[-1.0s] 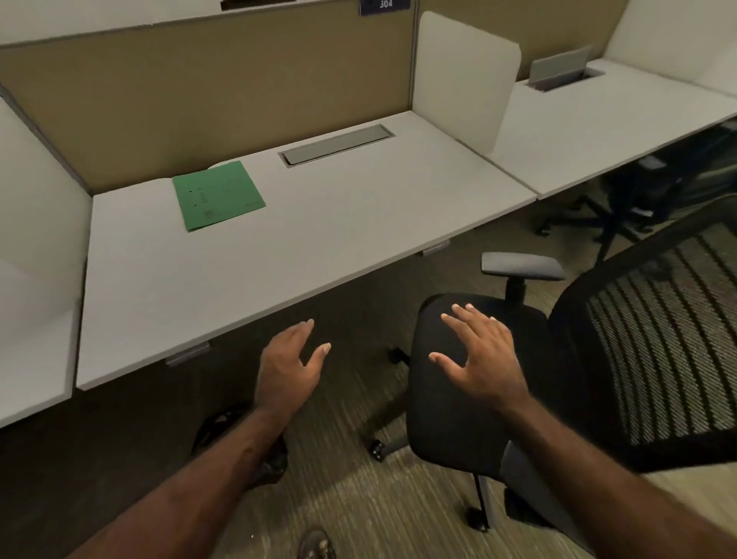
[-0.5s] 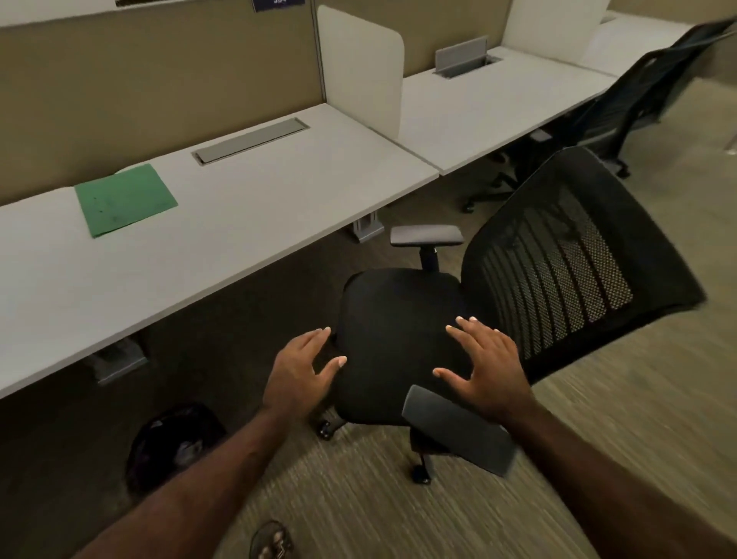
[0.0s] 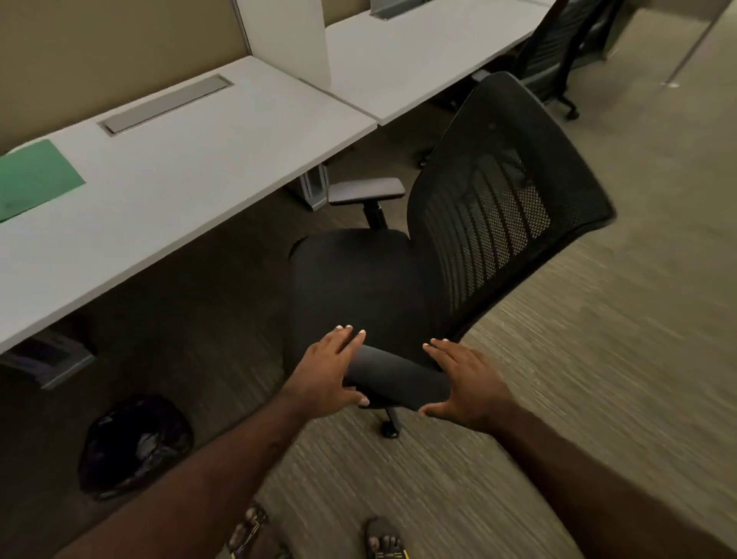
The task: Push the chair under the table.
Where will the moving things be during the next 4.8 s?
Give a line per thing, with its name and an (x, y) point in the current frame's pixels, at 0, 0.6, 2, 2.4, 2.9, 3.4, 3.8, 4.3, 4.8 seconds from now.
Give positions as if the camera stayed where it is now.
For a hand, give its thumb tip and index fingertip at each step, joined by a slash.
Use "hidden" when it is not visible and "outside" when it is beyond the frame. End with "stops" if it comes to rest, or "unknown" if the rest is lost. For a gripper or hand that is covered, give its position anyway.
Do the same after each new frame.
black mesh-back office chair: (420, 271) (418, 272) (419, 267) (422, 253) (416, 253) (385, 260) (340, 261) (274, 302) (209, 325)
left hand: (367, 397)/(361, 329) (376, 407)/(384, 340) (442, 374)/(404, 318) (514, 314)/(478, 266) (488, 318)/(468, 282) (472, 313)/(438, 257) (438, 254)/(406, 206) (291, 312)/(301, 249) (125, 366)/(142, 303)
right hand: (419, 410)/(427, 341) (410, 420)/(418, 351) (428, 297)/(428, 239) (524, 141)/(565, 96) (523, 157)/(526, 125) (480, 182)/(495, 130) (410, 205)/(441, 144) (309, 235)/(324, 174) (283, 224)/(270, 203)

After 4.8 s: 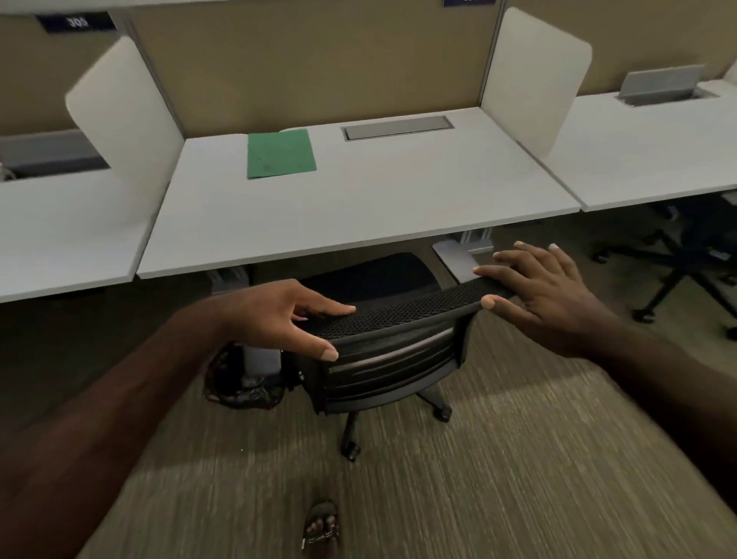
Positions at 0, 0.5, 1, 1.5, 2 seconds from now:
black mesh-back office chair: (380, 340) (363, 331) (351, 315) (333, 294) (316, 280)
left hand: (336, 353)/(358, 306) (292, 330)/(303, 293) (271, 306)/(285, 274) (250, 282)/(265, 254) (233, 259)/(251, 236)
right hand: (491, 296)/(481, 268) (459, 288)/(450, 264) (439, 275)/(433, 254) (409, 256)/(407, 239) (391, 248)/(393, 231)

